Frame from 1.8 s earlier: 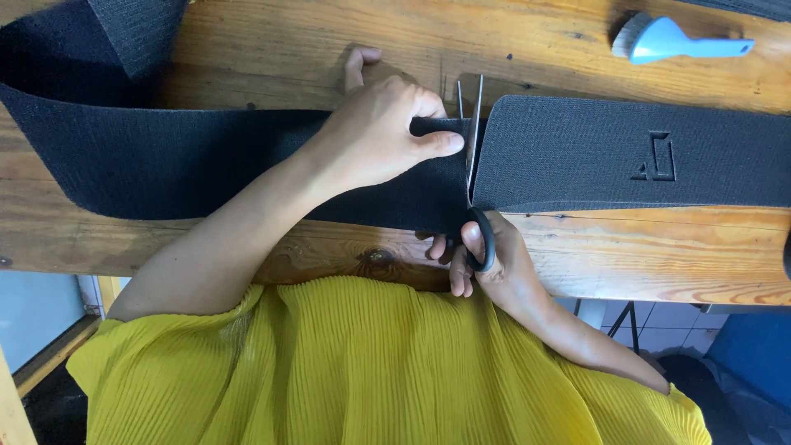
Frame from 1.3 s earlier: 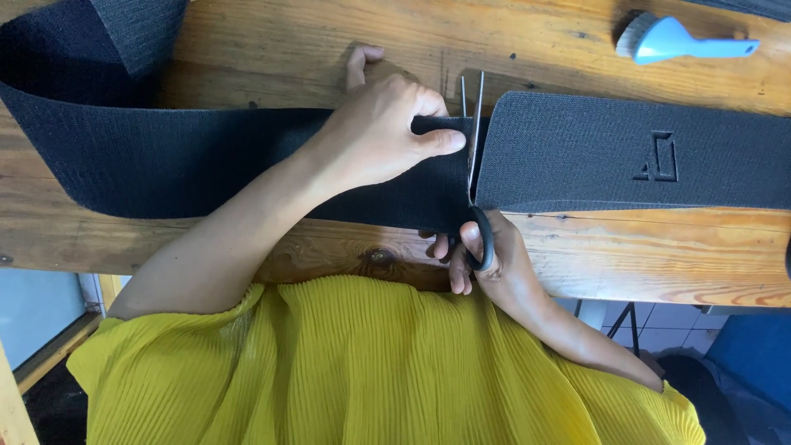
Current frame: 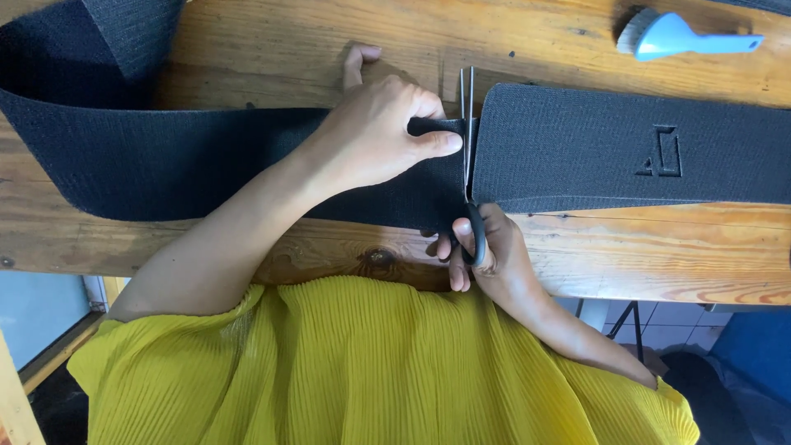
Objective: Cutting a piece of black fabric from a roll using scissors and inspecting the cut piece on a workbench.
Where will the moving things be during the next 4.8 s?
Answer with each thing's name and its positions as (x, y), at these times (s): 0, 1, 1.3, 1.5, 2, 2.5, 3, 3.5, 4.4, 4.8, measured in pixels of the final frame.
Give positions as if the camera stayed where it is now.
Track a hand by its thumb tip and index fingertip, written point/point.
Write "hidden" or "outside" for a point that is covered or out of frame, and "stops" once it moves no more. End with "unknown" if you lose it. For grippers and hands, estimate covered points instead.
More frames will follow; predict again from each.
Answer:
black-handled scissors: (467, 193) (469, 185) (470, 186) (472, 182) (521, 209) (519, 214) (560, 43) (545, 12) stops
black fabric roll with loose strip: (185, 155) (182, 158) (181, 156) (182, 156) (143, 140) (129, 159) (106, 171) (106, 140) (132, 147) (132, 147)
stacked black fabric pieces with logo cutout: (648, 150) (648, 150) (648, 150) (648, 150) (648, 150) (648, 150) (648, 150) (648, 150) (675, 165) (707, 171)
left hand: (465, 138)/(410, 147) (463, 146)/(413, 151) (466, 147)/(414, 153) (463, 148)/(426, 155) (427, 63)/(426, 32) (406, 78)/(426, 23) (402, 84)/(407, 44) (385, 76)/(399, 60) (387, 77)/(403, 54) (385, 75)/(410, 53)
right hand: (455, 220)/(448, 256) (462, 217)/(449, 252) (458, 218)/(443, 253) (458, 216)/(464, 220) (511, 267)/(485, 235) (508, 264)/(503, 234) (581, 80)/(607, 53) (575, 34)/(577, 22) (536, 183)/(547, 92) (559, 181)/(572, 92)

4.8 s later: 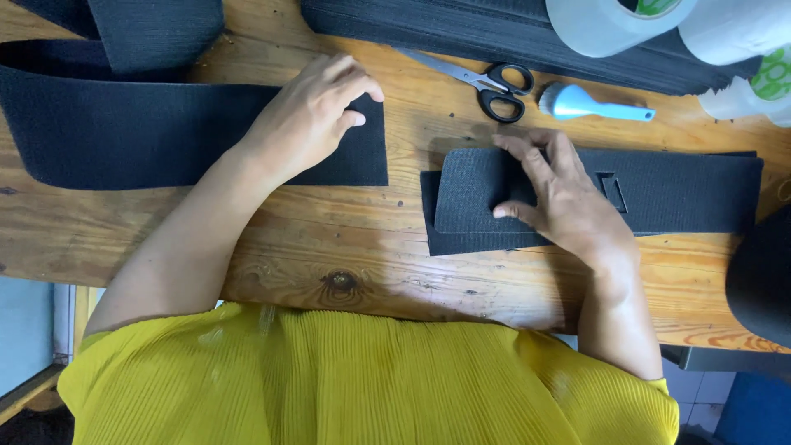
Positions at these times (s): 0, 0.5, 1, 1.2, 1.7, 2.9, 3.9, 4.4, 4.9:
stacked black fabric pieces with logo cutout: (599, 194) (593, 210) (586, 232) (586, 234) (583, 216) (533, 164) (364, 150) (419, 142) (413, 171)
left hand: (355, 120)/(372, 103) (355, 121)/(372, 104) (357, 120)/(373, 105) (378, 120)/(386, 99) (428, 177)/(398, 179) (358, 87)/(352, 62) (211, 124)/(111, 50) (377, 129)/(366, 104) (339, 145)/(334, 102)
right hand: (499, 210)/(500, 138) (528, 189)/(509, 168) (486, 248)/(489, 201) (483, 238)/(492, 211) (502, 186)/(534, 152) (545, 159)/(562, 150) (544, 183)/(552, 173) (606, 178)/(622, 150) (633, 184)/(625, 204)

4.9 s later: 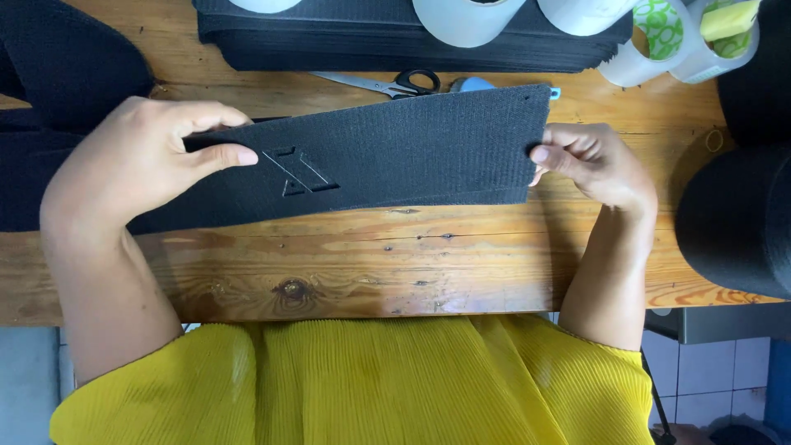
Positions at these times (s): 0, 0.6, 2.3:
stacked black fabric pieces with logo cutout: (315, 169) (345, 203) (441, 181)
left hand: (249, 158)/(244, 124) (199, 202)/(192, 191) unknown
right hand: (534, 154)/(535, 175) (536, 147)/(544, 159) (609, 124)/(605, 131)

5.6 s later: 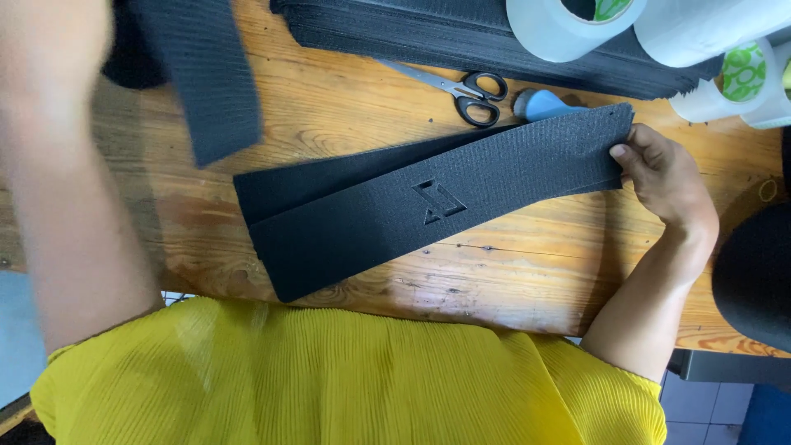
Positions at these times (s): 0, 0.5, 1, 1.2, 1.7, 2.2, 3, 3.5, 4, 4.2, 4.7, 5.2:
black fabric roll with loose strip: hidden (177, 50) (162, 63) (113, 22) (141, 47) stops
stacked black fabric pieces with logo cutout: (439, 198) (437, 207) (433, 204) (432, 202) (428, 206) (366, 192) (377, 165) (348, 144) (415, 175) (426, 167) (420, 153) (413, 151)
right hand: (617, 148)/(609, 151) (614, 154)/(602, 152) (615, 154)/(606, 155) (614, 153)/(604, 152) (604, 156)/(596, 161) (557, 181)/(562, 189) (550, 174)/(545, 157) (556, 160)/(550, 158) (596, 181)/(600, 192) (600, 187)/(614, 193) (601, 182)/(612, 194) (597, 180)/(608, 189)

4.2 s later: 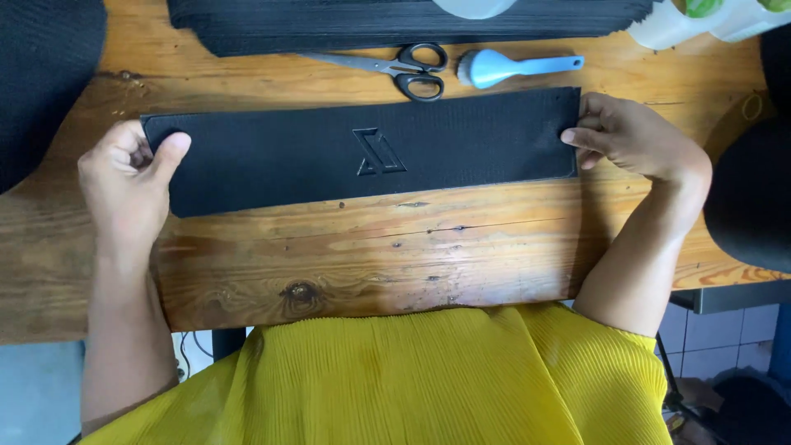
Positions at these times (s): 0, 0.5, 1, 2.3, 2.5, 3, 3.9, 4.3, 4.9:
stacked black fabric pieces with logo cutout: (373, 151) (370, 136) (362, 136) (346, 138) (345, 136) (343, 140) (348, 139) (349, 145) (344, 155)
left hand: (179, 139)/(168, 148) (173, 113)/(134, 67) (383, 77)/(376, 78) (372, 134)/(367, 89) (371, 133)/(365, 88) (370, 133)/(365, 91) (374, 137)/(369, 93) (376, 139)/(367, 96) (370, 146)/(364, 105)
right hand: (563, 134)/(580, 138) (563, 129)/(576, 140) (558, 128)/(572, 135) (536, 137)/(531, 144) (539, 136)/(531, 144) (537, 130)/(534, 141) (535, 120)/(532, 128) (537, 115)/(532, 124) (539, 125)/(534, 134)

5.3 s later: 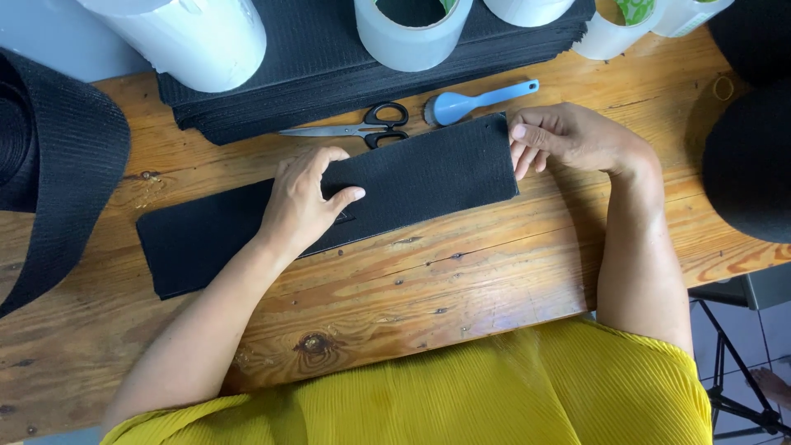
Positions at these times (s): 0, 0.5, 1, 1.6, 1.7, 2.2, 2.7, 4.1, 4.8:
stacked black fabric pieces with logo cutout: (336, 205) (334, 206) (332, 207) (332, 207) (333, 205) (353, 200) (387, 188) (393, 164) (376, 164)
left hand: (358, 191)/(346, 155) (363, 194)/(350, 157) (365, 192)/(351, 157) (365, 193)/(351, 158) (366, 194)/(351, 158) (352, 198)/(340, 157) (224, 215)/(227, 186) (207, 192)/(206, 181) (193, 176)/(194, 167)
right hand: (510, 134)/(512, 156) (499, 137)/(503, 114) (484, 133)/(486, 124) (496, 114)/(502, 102) (489, 128)/(490, 109) (514, 143)/(509, 135) (549, 117)/(561, 116) (564, 98)/(574, 102) (564, 104)/(570, 112)

